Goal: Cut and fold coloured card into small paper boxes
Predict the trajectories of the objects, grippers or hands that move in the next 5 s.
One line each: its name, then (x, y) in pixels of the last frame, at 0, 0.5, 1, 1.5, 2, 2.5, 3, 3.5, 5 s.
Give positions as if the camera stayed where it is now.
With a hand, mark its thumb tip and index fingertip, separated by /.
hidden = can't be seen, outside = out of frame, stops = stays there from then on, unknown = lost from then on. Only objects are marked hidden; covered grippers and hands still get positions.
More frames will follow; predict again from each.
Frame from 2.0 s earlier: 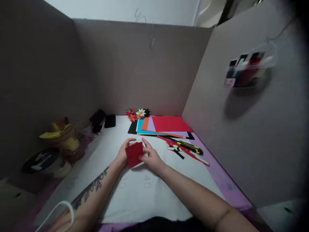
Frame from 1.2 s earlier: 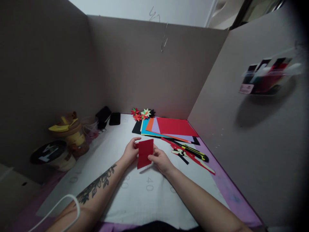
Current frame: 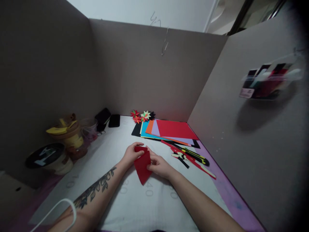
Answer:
long red rectangular card: (143, 167) (158, 143) (149, 141) (145, 145) (147, 144) (145, 141) (147, 141) (148, 144) (153, 148)
stack of small square cards with red top: (140, 149) (143, 150) (146, 153) (146, 153) (146, 154) (145, 152) (148, 154) (149, 157) (149, 162)
left hand: (144, 151)/(143, 145) (142, 150)/(141, 147) (145, 150)/(141, 143) (150, 156)/(150, 150) (143, 156)/(145, 154) (145, 153)/(145, 153) (146, 155)/(148, 151) (147, 152)/(144, 154) (148, 156)/(150, 154)
right hand: (146, 168)/(141, 162) (159, 145)/(159, 144) (151, 147)/(149, 150) (150, 154)/(145, 150) (150, 154)/(146, 152) (150, 153)/(151, 149) (152, 151)/(155, 145) (153, 151)/(155, 149) (159, 145)/(163, 149)

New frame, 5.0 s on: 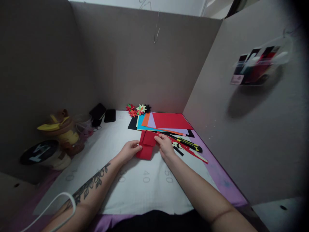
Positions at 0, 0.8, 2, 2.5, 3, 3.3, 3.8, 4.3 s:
long red rectangular card: (149, 140) (149, 142) (149, 136) (141, 140) (144, 141) (143, 143) (143, 142) (144, 140)
stack of small square cards with red top: (144, 152) (144, 153) (124, 138) (113, 139) stops
left hand: (144, 147)/(145, 145) (145, 149)/(147, 146) (121, 139)/(119, 134) (143, 144)/(142, 138) (143, 144)/(144, 141) (140, 139)/(139, 142) (140, 139)/(139, 142) (143, 146)/(142, 146)
right hand: (154, 136)/(158, 140) (154, 136)/(158, 141) (153, 140)/(150, 139) (147, 146)/(144, 144) (148, 143)/(149, 144) stops

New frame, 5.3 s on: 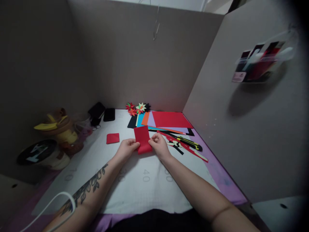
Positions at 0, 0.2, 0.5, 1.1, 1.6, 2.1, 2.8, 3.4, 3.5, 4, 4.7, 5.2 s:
long red rectangular card: (143, 139) (143, 140) (143, 142) (140, 146) (139, 147) (139, 147) (140, 148) (139, 147) (140, 148) (141, 147) (140, 148) (139, 145)
left hand: (141, 144)/(139, 147) (142, 144)/(139, 147) (141, 145)/(138, 147) (132, 146)/(138, 147) (134, 147)/(139, 149) (135, 148)/(138, 149) (135, 147)/(138, 149) (133, 148)/(138, 149) stops
right hand: (149, 140)/(153, 139) (150, 140)/(153, 139) (147, 143)/(151, 138) (145, 146)/(147, 140) (146, 149)/(139, 148) (145, 164)/(140, 161) (144, 167)/(138, 159) (146, 164)/(142, 155) (143, 167)/(139, 158) (140, 170)/(135, 159) (151, 166)/(148, 163) (145, 147)/(147, 154)

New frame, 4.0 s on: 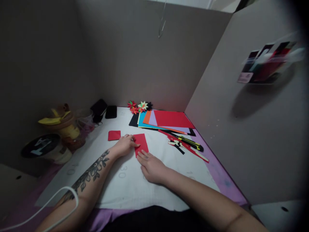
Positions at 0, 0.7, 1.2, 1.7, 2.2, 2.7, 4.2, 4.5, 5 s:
long red rectangular card: (141, 145) (141, 145) (140, 142) (142, 141) (144, 136) (143, 128) stops
stack of small square cards with red top: (114, 135) (114, 135) (114, 135) (114, 134) (119, 131) (138, 139) (143, 140) stops
left hand: (133, 144)/(138, 146) (131, 145)/(139, 145) (132, 145)/(138, 145) (115, 133)/(107, 128) (120, 132)/(119, 132) (136, 137)/(135, 134) (140, 142)/(139, 143) (139, 143)/(138, 144) (143, 144)/(142, 138)
right hand: (141, 167)/(136, 156) (151, 163)/(149, 161) (146, 145)/(147, 151) (145, 144)/(146, 142) (148, 138)/(148, 136) (143, 136)/(142, 131) (145, 137)/(145, 134) stops

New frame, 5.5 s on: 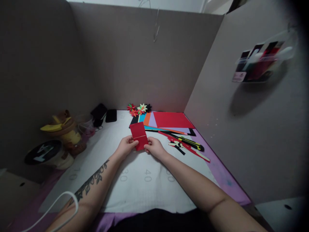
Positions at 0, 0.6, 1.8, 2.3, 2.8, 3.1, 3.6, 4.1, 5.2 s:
long red rectangular card: (139, 132) (143, 137) (144, 147) (142, 145) (141, 147) (141, 147) (134, 140) (137, 141) (140, 143)
stack of small square cards with red top: (141, 143) (144, 149) hidden hidden hidden hidden hidden hidden hidden
left hand: (141, 142)/(141, 138) (141, 143)/(141, 143) (137, 141)/(140, 141) (141, 143)/(138, 140) (139, 140)/(139, 144) (139, 141)/(141, 143) (130, 133)/(130, 136) (132, 137)/(133, 136) (135, 137)/(142, 139)
right hand: (145, 147)/(145, 144) (145, 142)/(147, 142) (150, 141)/(148, 141) (146, 142)/(146, 141) (148, 146)/(142, 146) (146, 144)/(143, 142) (151, 138)/(149, 141) (145, 145)/(144, 135) (149, 138)/(146, 132)

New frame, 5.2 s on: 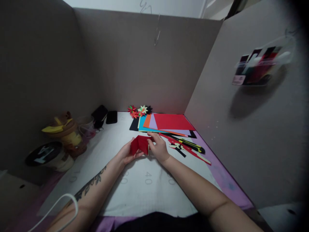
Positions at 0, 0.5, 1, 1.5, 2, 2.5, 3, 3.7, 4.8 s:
long red rectangular card: (140, 145) (148, 138) (150, 136) (139, 142) (144, 145) (142, 148) (143, 144) (142, 146) (146, 151)
stack of small square cards with red top: hidden (148, 149) (118, 139) (115, 142) stops
left hand: (136, 139)/(142, 141) (147, 144)/(147, 144) (120, 140)/(117, 131) (139, 141)/(137, 138) (141, 145)/(141, 144) (140, 141)/(139, 139) (140, 144)/(140, 143) (140, 145)/(142, 145) (143, 148)/(144, 147)
right hand: (150, 140)/(147, 134) (156, 133)/(158, 130) (157, 135)/(161, 132) (146, 144)/(149, 138) (146, 144)/(147, 141) (148, 143)/(145, 143) (147, 141)/(145, 142) (146, 143)/(144, 143) (148, 142)/(147, 145)

